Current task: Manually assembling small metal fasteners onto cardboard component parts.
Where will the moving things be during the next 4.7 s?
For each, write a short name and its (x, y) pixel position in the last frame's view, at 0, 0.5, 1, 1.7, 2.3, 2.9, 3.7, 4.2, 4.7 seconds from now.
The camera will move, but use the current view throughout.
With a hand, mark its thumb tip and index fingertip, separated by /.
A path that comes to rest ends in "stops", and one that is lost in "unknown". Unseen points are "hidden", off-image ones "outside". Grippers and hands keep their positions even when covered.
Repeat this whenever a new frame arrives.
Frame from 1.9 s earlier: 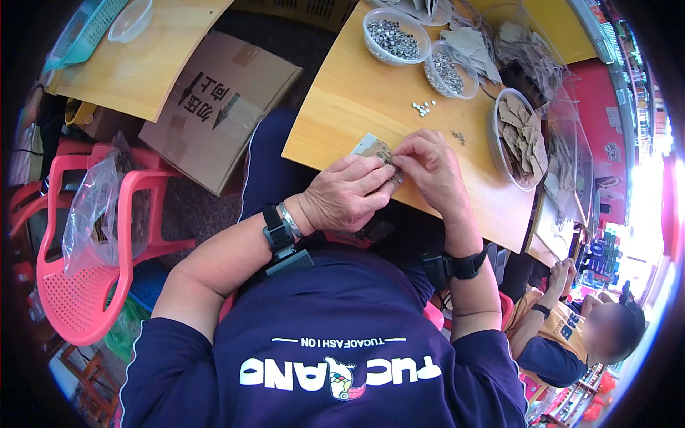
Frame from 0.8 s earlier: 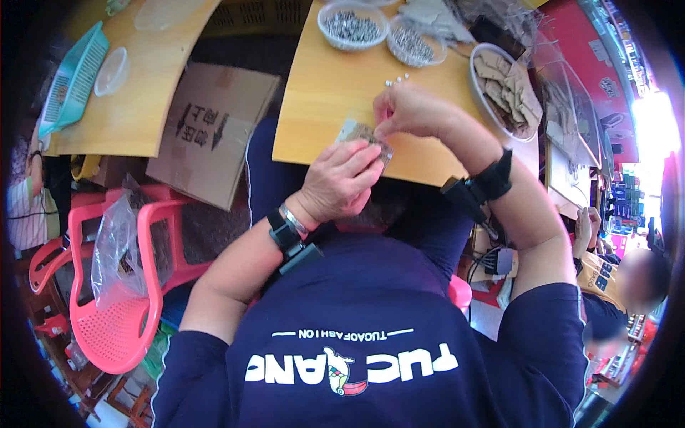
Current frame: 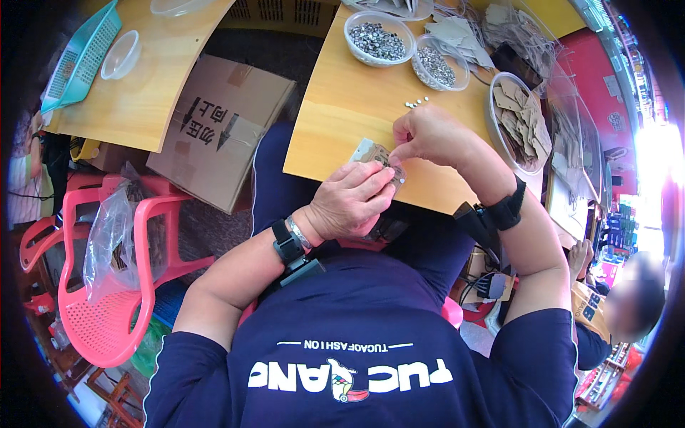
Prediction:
brown and grey card assembly with rivets: (378, 159) (376, 157) (390, 164) (392, 171) (396, 178) (396, 178) (398, 182) (396, 188) (411, 194)
left hand: (376, 202)/(391, 191) (377, 200)/(392, 188) (384, 204)/(396, 195) (367, 192)/(386, 173) (372, 194)/(389, 180) (370, 195)/(389, 181) (373, 201)/(391, 185) (373, 207)/(391, 194) (400, 199)/(406, 181)
right hand: (396, 161)/(409, 148) (393, 161)/(407, 153) (442, 114)/(443, 110) (425, 97)/(426, 99) (407, 161)/(410, 158) (401, 157)/(406, 154) (403, 160)/(412, 154) (404, 211)/(393, 212) (425, 216)/(425, 207)

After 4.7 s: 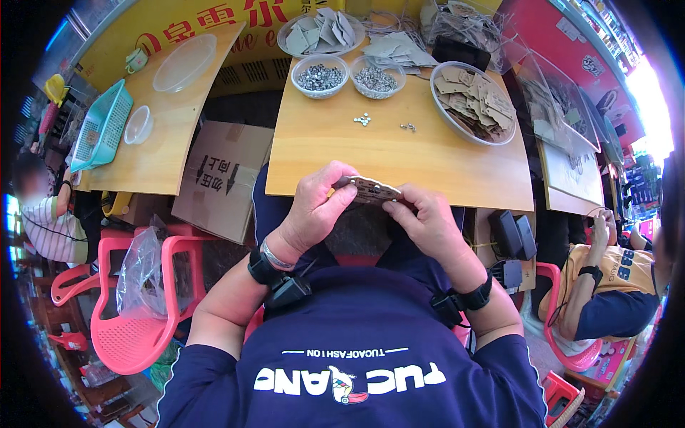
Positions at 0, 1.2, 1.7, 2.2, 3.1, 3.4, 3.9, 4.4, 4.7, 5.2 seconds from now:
brown and grey card assembly with rivets: (367, 189) (344, 205) (348, 205) (351, 198) (353, 178) (353, 176) (354, 172) (357, 175) (351, 180) (350, 201)
left hand: (353, 193)/(355, 178) (315, 210)/(317, 203) (323, 210)/(324, 202) (342, 205)/(347, 191) (343, 170)/(340, 167) (340, 175)/(340, 167) (349, 200)/(353, 180) (352, 201)/(352, 184) (343, 195)/(346, 180) (330, 197)/(331, 183)
right hand: (390, 208)/(390, 201) (363, 211)/(378, 196) (366, 212)/(380, 198) (362, 206)/(369, 197) (371, 180)/(376, 177) (371, 177)/(380, 175) (368, 177)/(384, 170) (371, 179)/(384, 171) (377, 169)/(388, 170) (362, 222)/(359, 216)

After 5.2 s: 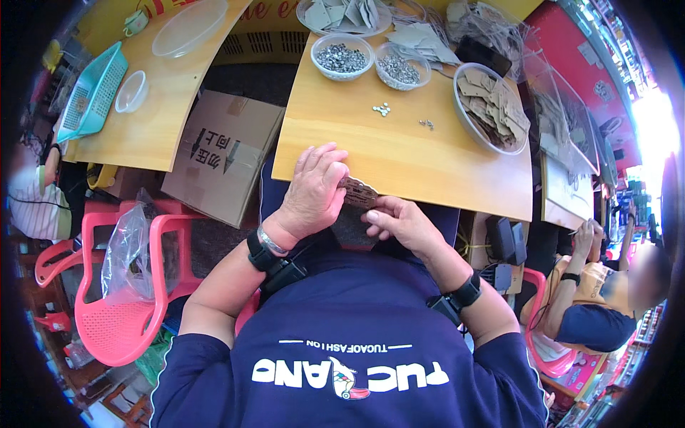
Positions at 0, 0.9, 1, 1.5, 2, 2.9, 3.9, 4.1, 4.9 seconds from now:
brown and grey card assembly with rivets: (359, 193) (377, 201) (378, 202) (376, 206) (374, 209) (372, 188) (404, 174) (557, 120) hidden
left hand: (338, 187)/(343, 173) (364, 211)/(365, 200) (364, 211)/(364, 200) (362, 217)/(363, 209) (360, 213)/(362, 204) (352, 182)/(358, 175) (366, 176)/(375, 160) (345, 175)/(353, 163) (328, 192)/(337, 187)
right hand: (368, 215)/(364, 208) (396, 208)/(399, 196) (396, 209)/(399, 197) (393, 213)/(396, 202) (383, 219)/(388, 209) (388, 198)/(384, 202) (425, 177)/(421, 178) (552, 127)/(548, 128) (504, 121)/(516, 111)

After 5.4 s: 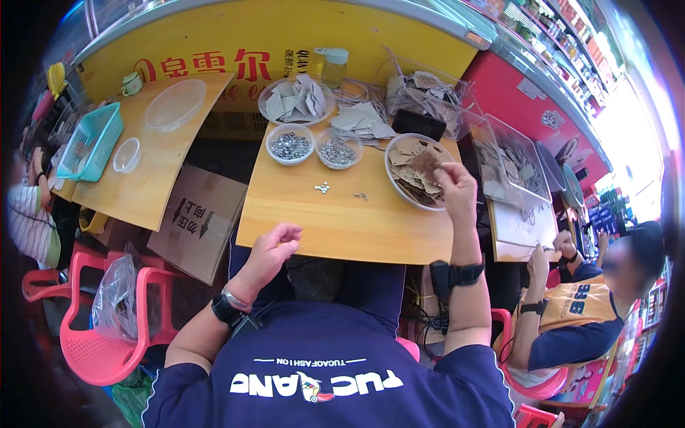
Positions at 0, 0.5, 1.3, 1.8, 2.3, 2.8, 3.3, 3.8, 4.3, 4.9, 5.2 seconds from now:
brown printed cardboard piece: (426, 166) (290, 225) (272, 229) (271, 231) (281, 226) (291, 218) (292, 220) (310, 217) (311, 232) stops
grey cardboard piece: hidden hidden (351, 123) (374, 108) (357, 142) (322, 203) (311, 215) (288, 220) (308, 231) (291, 229) (290, 232)
left hand: (295, 244)/(302, 231) (287, 228)/(299, 218) (268, 230)/(278, 224) (266, 229)/(278, 225) (275, 222)/(286, 214) (281, 215)/(287, 207) (283, 221)/(283, 214) (268, 211)/(292, 213) (282, 234)/(296, 230) (286, 236)/(293, 215) (287, 239)/(295, 218)
right hand: (434, 173)/(434, 170) (334, 174)/(335, 170) (358, 135)/(357, 119) (385, 109)/(385, 106) (372, 144)/(372, 135) (327, 217)/(335, 194) (308, 229)/(317, 210) (324, 221)/(326, 214) (334, 225)/(333, 218) (332, 225)/(333, 222) (330, 227)/(332, 225)

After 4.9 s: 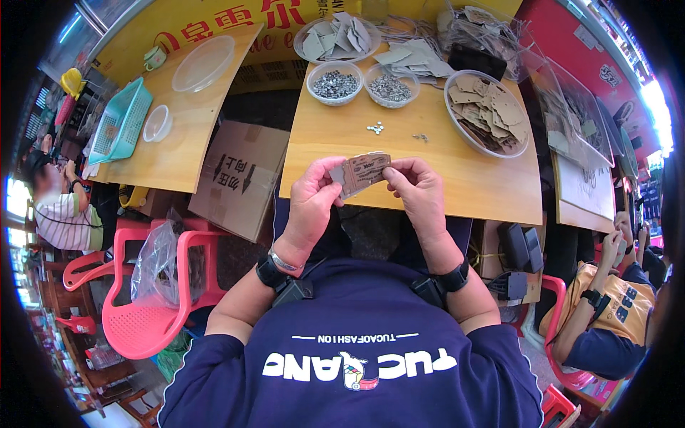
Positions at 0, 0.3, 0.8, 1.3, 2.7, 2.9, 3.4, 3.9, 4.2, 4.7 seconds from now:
brown printed cardboard piece: (365, 172) (363, 178) (356, 183) (352, 191) (342, 194) (340, 195) (339, 197) (338, 200) (341, 198) (341, 205)
grey cardboard piece: (340, 177) (339, 180) (335, 187) (331, 200) (321, 211) (320, 212) (319, 209) (318, 210) (320, 209) (322, 221)
left hand: (335, 185)/(342, 161) (336, 189)/(344, 164) (326, 173)/(340, 170) (336, 173)/(358, 177) (332, 186)/(340, 181) (331, 188)/(340, 182) (318, 178)/(343, 184) (320, 180)/(342, 187) (321, 181)/(344, 185) (337, 201)/(346, 195)
right hand: (387, 171)/(388, 168) (385, 173)/(388, 171) (379, 180)/(384, 177) (373, 186)/(379, 183) (366, 195)/(365, 182) (365, 194)/(365, 181) (360, 190)/(365, 185) (360, 194)/(365, 189) (363, 193)/(364, 182) (363, 206)/(359, 182)

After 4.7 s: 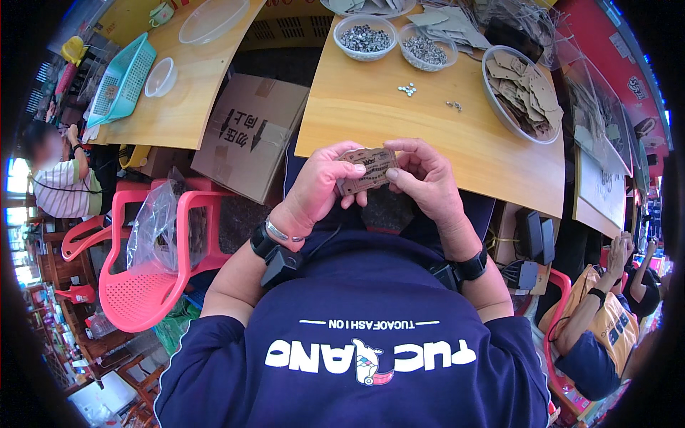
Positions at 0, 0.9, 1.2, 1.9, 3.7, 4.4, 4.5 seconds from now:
grey cardboard piece: (342, 186) (344, 187) (377, 145) (372, 174) (344, 174) (347, 179) (347, 180)
left hand: (362, 165)/(372, 159) (362, 167)/(374, 161) (362, 163)/(374, 146) (345, 161)/(358, 141) (343, 163)/(353, 154) (348, 169)/(357, 159) (347, 170)/(357, 160)
right hand: (390, 173)/(387, 146) (390, 178)/(384, 148) (403, 153)/(398, 155) (398, 165)/(394, 169) (450, 100)/(453, 101) (423, 116)/(427, 115) (423, 116)/(426, 115)

